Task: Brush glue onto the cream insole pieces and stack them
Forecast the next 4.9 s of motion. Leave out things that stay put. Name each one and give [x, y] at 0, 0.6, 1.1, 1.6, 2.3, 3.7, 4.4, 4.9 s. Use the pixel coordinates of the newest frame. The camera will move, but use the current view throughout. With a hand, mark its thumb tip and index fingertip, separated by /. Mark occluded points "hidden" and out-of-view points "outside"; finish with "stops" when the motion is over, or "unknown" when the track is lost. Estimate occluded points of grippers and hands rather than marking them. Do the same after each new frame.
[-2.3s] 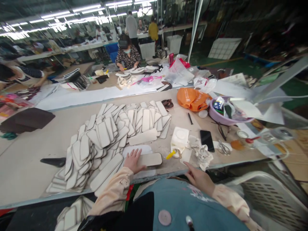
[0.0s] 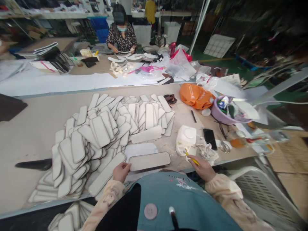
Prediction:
yellow glue brush: [192, 159] [173, 154] [143, 159] [158, 157] [148, 162] [177, 161] [207, 166] [206, 165]
left hand: [131, 164]/[130, 167] [131, 164]/[131, 166] [132, 163]/[131, 166] [131, 163]/[131, 166] [132, 163]/[131, 165] [131, 163]/[130, 166] [133, 140]/[132, 141] [135, 140]/[132, 142]
right hand: [191, 162]/[188, 157] [177, 153]/[176, 153] [145, 158]/[145, 158] [159, 157]/[158, 157] [151, 160]/[150, 161] [176, 160]/[174, 159] [216, 165]/[209, 164] [216, 165]/[208, 164]

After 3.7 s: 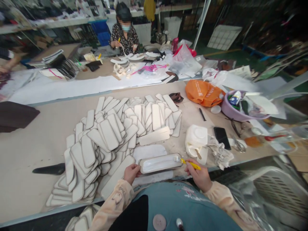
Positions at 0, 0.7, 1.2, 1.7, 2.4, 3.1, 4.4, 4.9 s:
yellow glue brush: [189, 164] [224, 170] [222, 168] [217, 167] [211, 166] [194, 169] [189, 162] [184, 158]
plain cream insole piece: hidden [154, 137] [153, 136] [159, 139] [178, 173] [166, 176] [162, 165] [161, 163]
left hand: [140, 166]/[139, 169] [140, 142]/[139, 143] [142, 142]/[140, 144] [146, 145]/[143, 144] [158, 171]/[153, 171] [147, 175]/[144, 175] [143, 169]/[140, 171] [143, 166]/[139, 166]
right hand: [188, 163]/[185, 162] [234, 168]/[225, 167] [234, 168]/[225, 167] unknown

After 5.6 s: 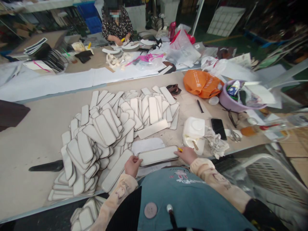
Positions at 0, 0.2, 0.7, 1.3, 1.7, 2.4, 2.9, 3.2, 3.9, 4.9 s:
yellow glue brush: [180, 150] [180, 149] [179, 150] [180, 149] [180, 149] [178, 148] [184, 149] [186, 149] hidden [192, 139]
plain cream insole piece: [158, 155] [158, 155] [159, 155] [160, 155] [160, 155] [159, 154] [160, 155] [162, 155] [168, 154] [157, 144]
left hand: [141, 159]/[138, 160] [141, 159]/[138, 160] [141, 159]/[138, 160] [142, 160]/[139, 159] [142, 160]/[139, 157] [141, 159]/[140, 156] [143, 161]/[140, 161] [146, 159]/[141, 159] [144, 142]/[140, 141] [137, 142]/[131, 134]
right hand: [175, 152]/[179, 154] [174, 150]/[179, 154] [175, 151]/[179, 154] [175, 151]/[179, 154] [175, 152]/[179, 154] [176, 152]/[179, 154] [180, 151]/[181, 151] [181, 152]/[181, 146] unknown

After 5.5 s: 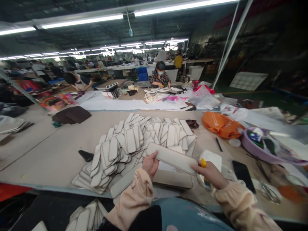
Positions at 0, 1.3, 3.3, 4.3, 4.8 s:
yellow glue brush: [203, 163] [197, 159] hidden [171, 173] [187, 179]
left hand: [156, 151]/[152, 144] [156, 151]/[154, 145] [153, 185]/[154, 166] stops

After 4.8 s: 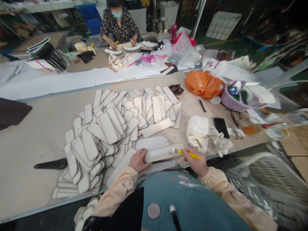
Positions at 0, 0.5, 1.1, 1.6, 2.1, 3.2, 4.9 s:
yellow glue brush: [184, 153] [161, 157] [193, 152] [188, 149] [217, 150] [214, 149] hidden
plain cream insole piece: [156, 128] [156, 128] [156, 128] [156, 128] [156, 128] [173, 143] [165, 152]
left hand: [151, 164]/[147, 150] [150, 164]/[147, 151] [149, 163]/[147, 151] [149, 163]/[147, 151] [145, 147]/[141, 142] [156, 144]/[152, 144] [147, 156]/[146, 159]
right hand: [183, 151]/[182, 152] [161, 154]/[160, 157] [191, 150]/[190, 152] [189, 147]/[187, 149] [218, 146]/[212, 145] [207, 146]/[202, 138] unknown

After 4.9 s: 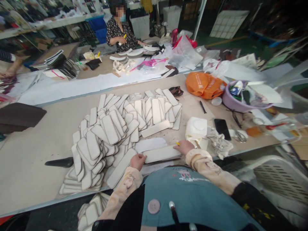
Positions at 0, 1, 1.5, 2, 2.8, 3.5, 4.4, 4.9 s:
yellow glue brush: hidden [183, 147] [183, 146] [183, 146] [185, 148] [188, 139] [175, 138] [164, 137]
plain cream insole piece: [162, 153] [162, 153] [162, 153] [163, 153] [166, 154] [161, 138] [147, 137] [141, 137]
left hand: [145, 156]/[144, 159] [146, 155]/[143, 155] [146, 156]/[143, 155] [146, 156]/[144, 153] [153, 156]/[149, 153] [145, 129]/[144, 127] [129, 133]/[129, 130] [132, 133]/[132, 132]

